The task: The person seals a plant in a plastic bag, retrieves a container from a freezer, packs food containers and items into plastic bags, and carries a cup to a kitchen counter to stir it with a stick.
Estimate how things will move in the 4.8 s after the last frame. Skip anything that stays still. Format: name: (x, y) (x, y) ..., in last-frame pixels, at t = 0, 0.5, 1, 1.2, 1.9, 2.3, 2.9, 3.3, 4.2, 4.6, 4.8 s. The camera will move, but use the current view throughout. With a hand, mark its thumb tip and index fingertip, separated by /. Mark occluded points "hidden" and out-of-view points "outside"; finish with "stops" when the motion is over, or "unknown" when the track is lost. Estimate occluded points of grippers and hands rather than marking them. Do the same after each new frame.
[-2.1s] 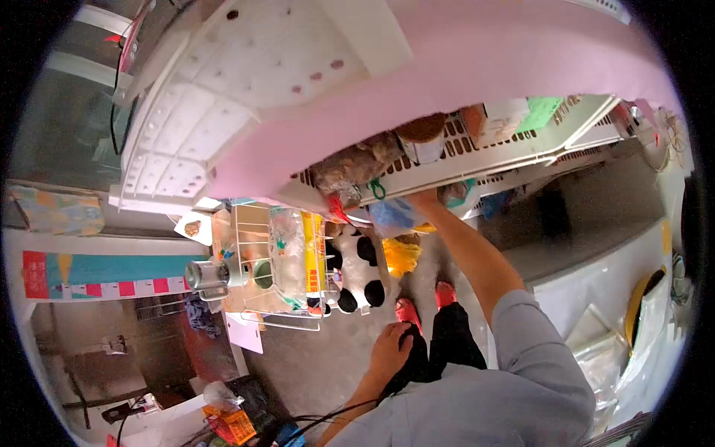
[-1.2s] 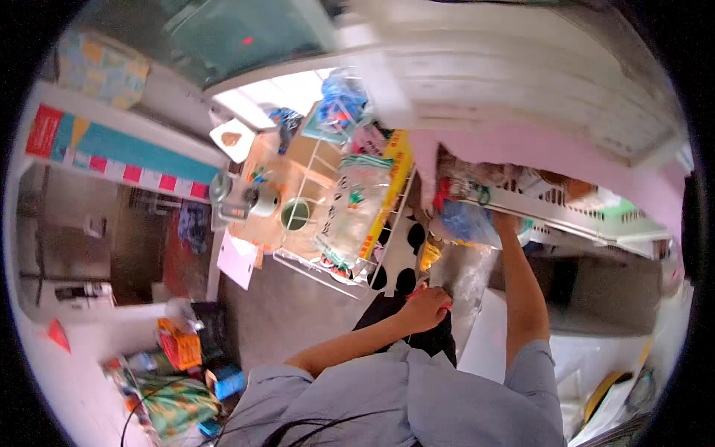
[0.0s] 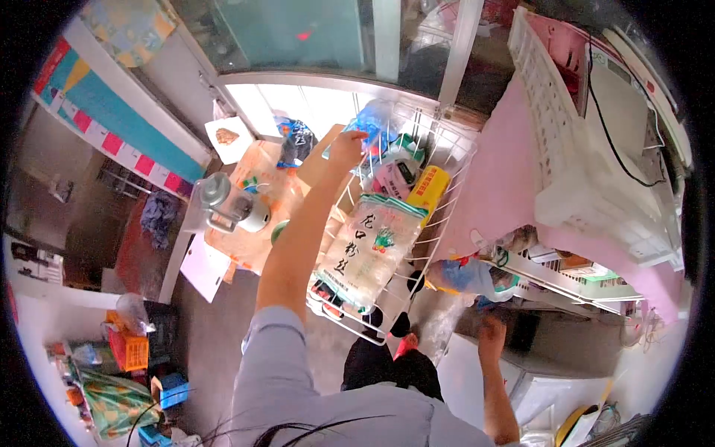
blue and clear plastic bag: (374, 126) (351, 114) (430, 294) (438, 323) outside outside outside outside outside outside outside
left hand: (363, 144)/(365, 141) (332, 123)/(332, 126) (413, 233)/(425, 221) (468, 307)/(482, 297) outside outside outside outside (412, 346)/(425, 333) outside outside
right hand: (485, 328)/(489, 320) (469, 384)/(476, 377) (478, 368)/(504, 324) (471, 418)/(482, 408) outside outside outside outside outside outside outside

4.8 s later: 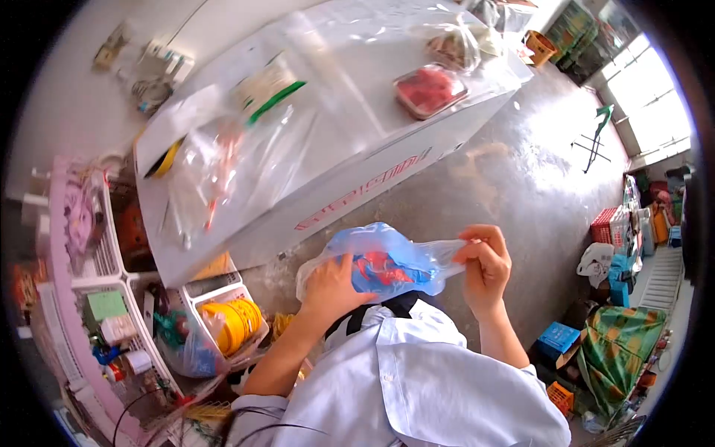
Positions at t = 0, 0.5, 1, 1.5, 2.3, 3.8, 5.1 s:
blue and clear plastic bag: (380, 263) (528, 157) (529, 94) (446, 53) (425, 64) (434, 30) (432, 36)
plastic container of red food: (429, 91) (432, 90) (422, 110) (314, 65) (426, 90) (442, 29) (446, 21)
clear plastic bag of brown food: (452, 48) (452, 48) (452, 48) (452, 48) (452, 48) (452, 48) outside
left hand: (368, 286)/(349, 249) (433, 86)/(430, 77) (411, 85)/(401, 85) (308, 55)/(297, 53) (425, 69)/(427, 79) outside (392, 10)/(392, 7)
right hand: (471, 255)/(461, 258) (580, 166)/(581, 167) (586, 95)/(584, 93) (505, 49)/(498, 49) (485, 79)/(479, 72) (488, 40)/(475, 23) outside

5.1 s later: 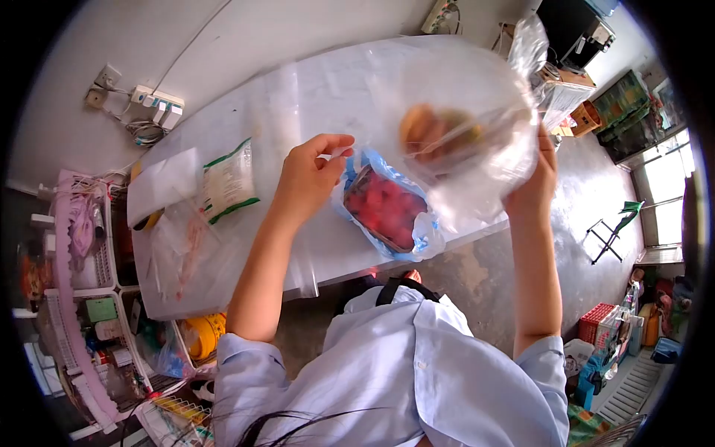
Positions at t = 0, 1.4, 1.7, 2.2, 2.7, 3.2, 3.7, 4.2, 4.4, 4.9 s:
blue and clear plastic bag: (388, 209) (388, 209) (403, 205) (411, 210) (401, 208) (412, 223) (416, 217) (430, 205) (433, 189) (419, 176)
clear plastic bag of brown food: (464, 129) (369, 175) (341, 181) (351, 188) (382, 190) (405, 203) hidden hidden hidden hidden
left hand: (340, 159)/(348, 144) (339, 176)/(335, 158) (309, 162)/(314, 151) (314, 173)/(317, 160) (396, 218)/(398, 210) (395, 197)/(409, 178) (419, 216)/(432, 191) (451, 157)/(455, 145) (446, 153)/(451, 141) (567, 316)/(579, 305)
right hand: (520, 134)/(514, 106) (424, 195)/(431, 185) (376, 240)/(375, 232) (426, 235)/(431, 230) (422, 253)/(431, 221) (417, 253)/(414, 245) (424, 203)/(426, 198) (490, 236)/(500, 229) (493, 285)/(498, 281) (508, 349)/(513, 344)

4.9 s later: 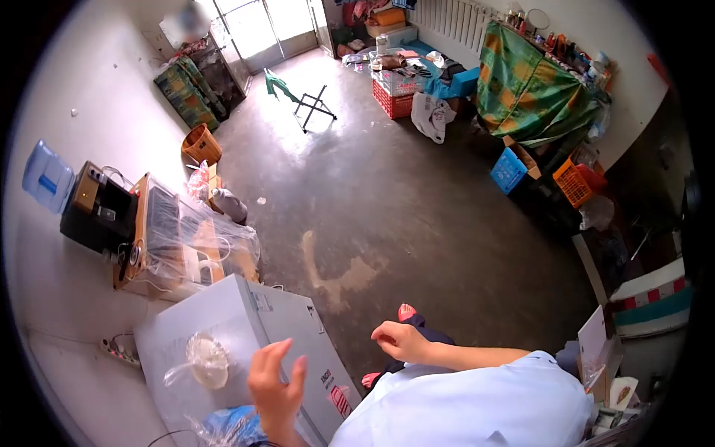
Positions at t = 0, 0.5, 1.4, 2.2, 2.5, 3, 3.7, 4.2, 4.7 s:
glass cup of brown drink: hidden hidden (376, 66) (376, 66) (376, 66) (386, 62) (516, 103) (610, 182) (655, 248)
left hand: (299, 360)/(283, 345) (341, 281)/(328, 278) (333, 91)/(332, 94) (370, 66)/(369, 72) (371, 68)/(371, 71) (380, 62)/(379, 65) (511, 95)/(505, 95) (607, 174)/(603, 170) (653, 240)/(651, 235)
right hand: (382, 342)/(376, 337) (387, 203)/(384, 202) (337, 92)/(344, 94) (397, 66)/(398, 67) (404, 65)/(405, 65) (414, 81)/(414, 85) (512, 147)/(508, 152) (557, 228)/(552, 230) (627, 281)/(624, 282)

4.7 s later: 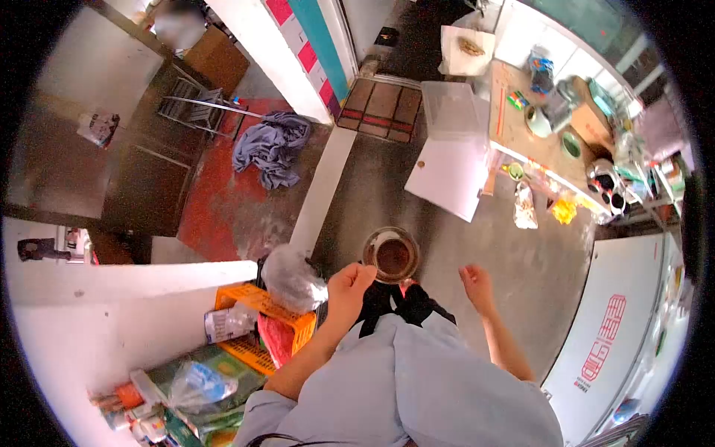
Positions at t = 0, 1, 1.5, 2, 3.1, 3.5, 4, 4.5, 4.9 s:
glass cup of brown drink: (392, 255) outside outside outside outside outside outside outside outside
left hand: (371, 267)/(366, 283) outside outside outside outside outside outside stops
right hand: (462, 269)/(464, 277) outside outside unknown

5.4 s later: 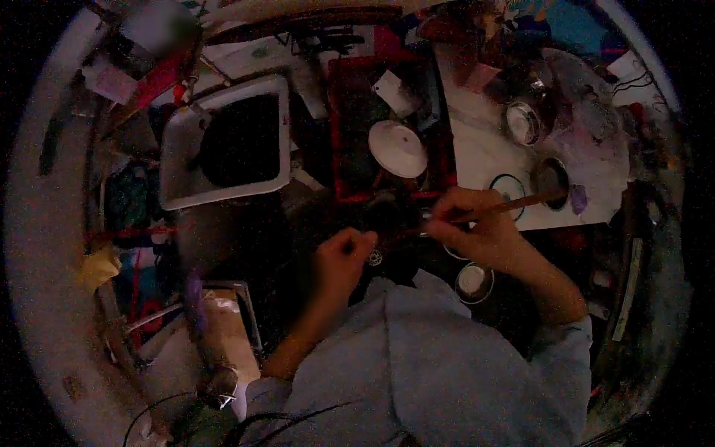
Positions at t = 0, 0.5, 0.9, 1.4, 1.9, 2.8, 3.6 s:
glass cup of brown drink: (387, 219) (383, 218) (378, 217) (379, 217) (391, 215) (358, 213) (348, 241)
brown wooden stirring stick: (480, 213) (435, 231) (431, 216) (434, 217) (451, 229) (533, 176) (477, 33)
left hand: (368, 233)/(360, 249) (368, 236)/(356, 248) (361, 234)/(351, 245) (360, 234)/(351, 247) (373, 231)/(360, 245) (348, 234)/(343, 251) (345, 269)/(351, 281)
right hand: (435, 228)/(434, 222) (410, 236)/(422, 233) (401, 224)/(413, 221) (405, 221)/(416, 215) (421, 230)/(431, 228) (532, 162)/(522, 163) (472, 58)/(478, 36)

